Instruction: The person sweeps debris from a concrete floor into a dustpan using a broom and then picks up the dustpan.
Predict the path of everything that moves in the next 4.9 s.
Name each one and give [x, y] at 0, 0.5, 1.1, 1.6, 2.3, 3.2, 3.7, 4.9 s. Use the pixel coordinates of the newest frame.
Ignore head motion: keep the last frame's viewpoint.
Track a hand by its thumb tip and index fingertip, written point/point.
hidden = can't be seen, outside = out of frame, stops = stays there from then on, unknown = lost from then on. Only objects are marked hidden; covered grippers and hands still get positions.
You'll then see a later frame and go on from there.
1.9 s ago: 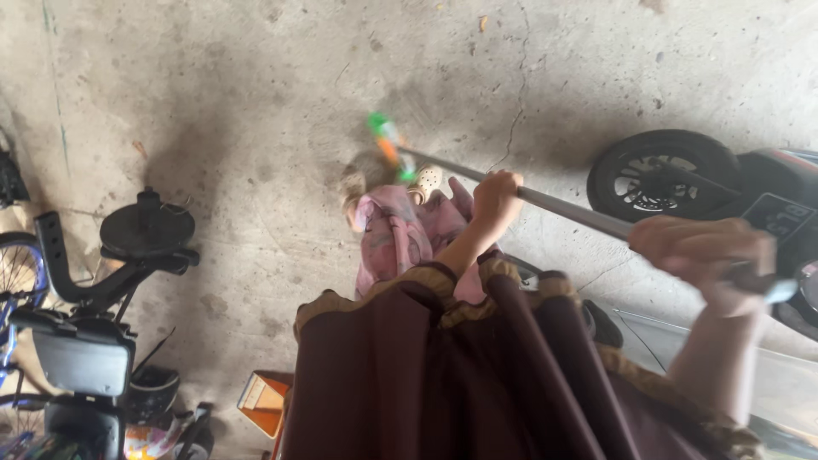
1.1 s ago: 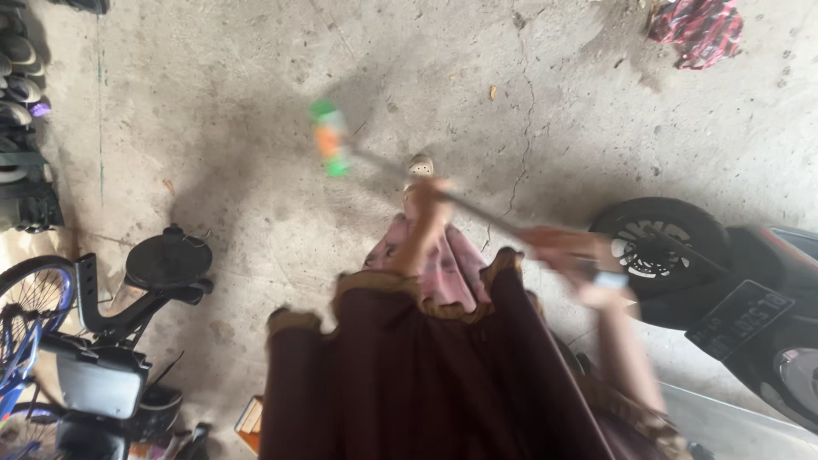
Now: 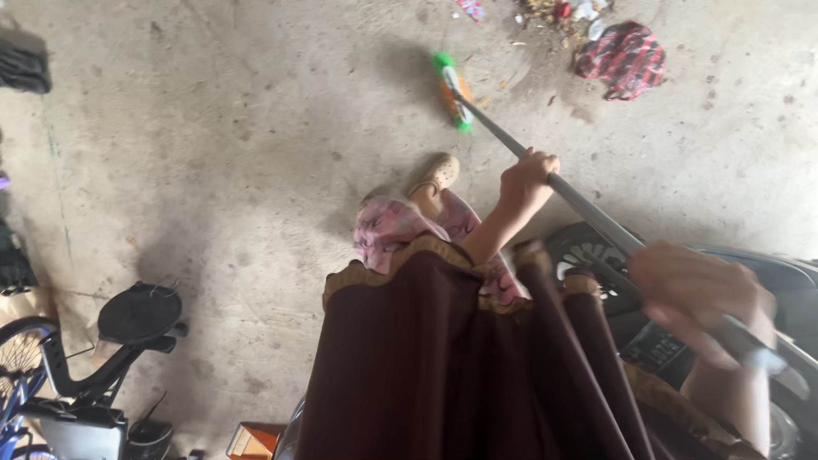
broom with green and orange head: [562, 189] [622, 149] [617, 80] [655, 15] outside outside [717, 35] outside
translucent white plastic bag: hidden outside outside outside outside [675, 10] [696, 10] [696, 10]
left hand: [552, 170]/[550, 175] [603, 148]/[603, 154] [579, 79]/[579, 84] [598, 21]/[600, 25] outside outside/[816, 32] [648, 49]/[633, 61] outside
right hand: [662, 312]/[670, 322] [699, 266]/[716, 279] [809, 97]/[795, 115] outside outside outside outside outside

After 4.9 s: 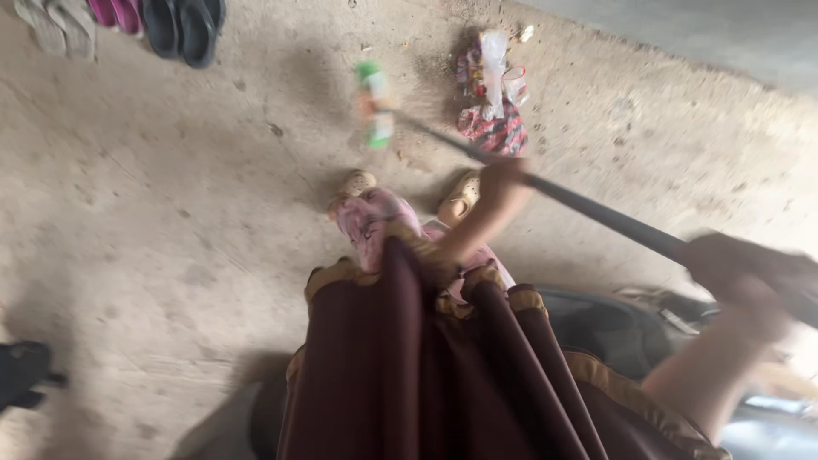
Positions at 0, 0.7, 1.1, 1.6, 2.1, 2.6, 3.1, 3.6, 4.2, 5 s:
broom with green and orange head: [550, 188] [617, 209] [510, 262] [701, 197] [709, 212] [568, 397] outside outside outside outside
left hand: [535, 176]/[533, 180] [590, 187]/[589, 187] [494, 241]/[491, 238] [644, 171]/[641, 174] [642, 171]/[641, 168] [482, 237]/[440, 236] [301, 348]/[280, 352] [175, 414]/[154, 432] outside outside
right hand: [699, 261]/[688, 274] [769, 260]/[755, 266] [613, 307]/[606, 302] outside outside [699, 416]/[691, 347] outside outside outside outside

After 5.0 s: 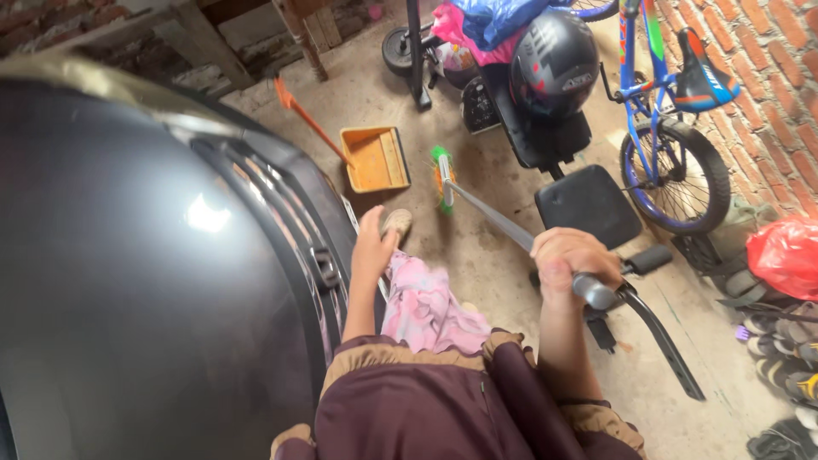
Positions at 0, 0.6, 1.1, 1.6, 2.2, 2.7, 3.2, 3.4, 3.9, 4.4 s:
broom with green and orange head: [509, 227] [359, 34] [402, 56] [508, 198] outside outside outside outside outside outside
orange long-handled dustpan: [372, 160] [372, 164] [377, 160] [450, 175] [494, 348] outside outside outside outside outside
left hand: [394, 231]/[381, 208] [310, 110]/[294, 110] [357, 122]/[355, 121] [454, 170]/[445, 168] [523, 355]/[511, 342] outside outside outside outside outside
right hand: [556, 261]/[567, 277] [356, 42]/[369, 55] [415, 55]/[419, 80] [528, 208]/[507, 222] outside outside outside outside outside outside

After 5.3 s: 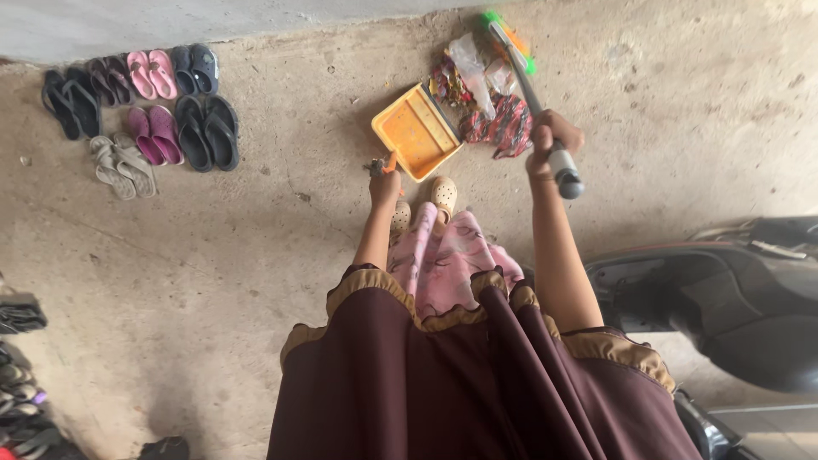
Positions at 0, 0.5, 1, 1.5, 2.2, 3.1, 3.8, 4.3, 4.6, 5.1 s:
broom with green and orange head: [530, 100] [473, 198] [525, 263] [546, 219] [536, 239] [468, 183] [481, 205] [523, 223] [565, 131] outside
orange long-handled dustpan: [417, 132] [418, 129] [414, 142] [416, 156] [414, 152] [397, 143] [394, 143] [396, 143] [410, 112] [417, 40]
red and black striped plastic bag: [500, 125] [500, 125] [500, 125] [500, 125] [433, 138] [415, 123] [410, 116] [411, 127] [429, 111] [431, 63]
translucent white plastic bag: [470, 72] [445, 111] [407, 152] [410, 166] [405, 167] [386, 159] [385, 160] [382, 154] [389, 117] [398, 32]
pile of dry leaves and wrappers: [449, 84] [431, 113] [421, 134] [414, 146] [405, 134] [385, 134] [380, 133] hidden hidden hidden
crumpled clear plastic cup: [501, 77] [479, 122] [486, 155] [443, 181] [437, 181] [405, 160] [398, 168] [398, 180] [406, 132] hidden
left hand: [392, 158]/[396, 163] [395, 157]/[400, 164] [391, 164]/[381, 175] [387, 177]/[378, 174] [354, 190]/[350, 177] [366, 187]/[363, 184] [366, 184]/[364, 180] [354, 150]/[354, 143] [375, 85]/[381, 95] outside
right hand: [544, 127]/[539, 140] [468, 239]/[473, 247] [565, 326]/[561, 333] [553, 258]/[549, 265] [607, 305]/[596, 315] [479, 226]/[476, 233] [520, 248]/[521, 263] [594, 267]/[588, 283] [626, 142]/[625, 171] outside

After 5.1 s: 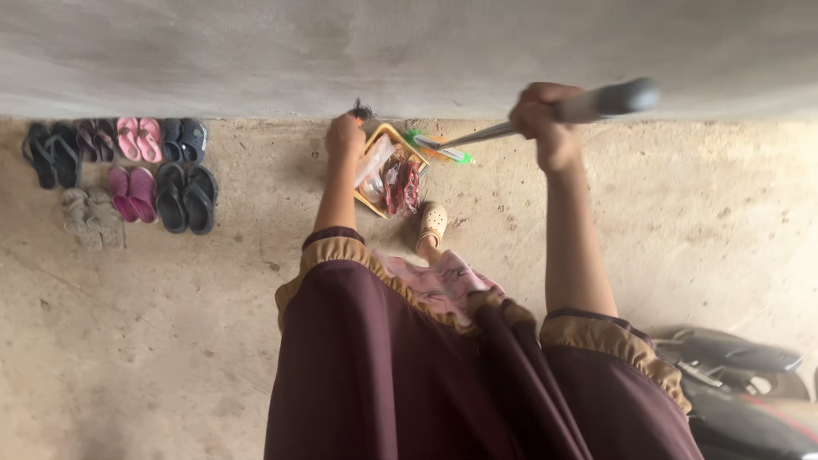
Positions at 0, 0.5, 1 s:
broom with green and orange head: [505, 129] [548, 97] [559, 49]
orange long-handled dustpan: [389, 171] [393, 148] [391, 143]
translucent white plastic bag: [372, 162] [383, 138] [388, 133]
left hand: [359, 123]/[361, 118] [362, 111]/[342, 87] [377, 131]/[342, 104]
right hand: [529, 105]/[533, 128] [577, 52]/[632, 43] [525, 18]/[610, 18]

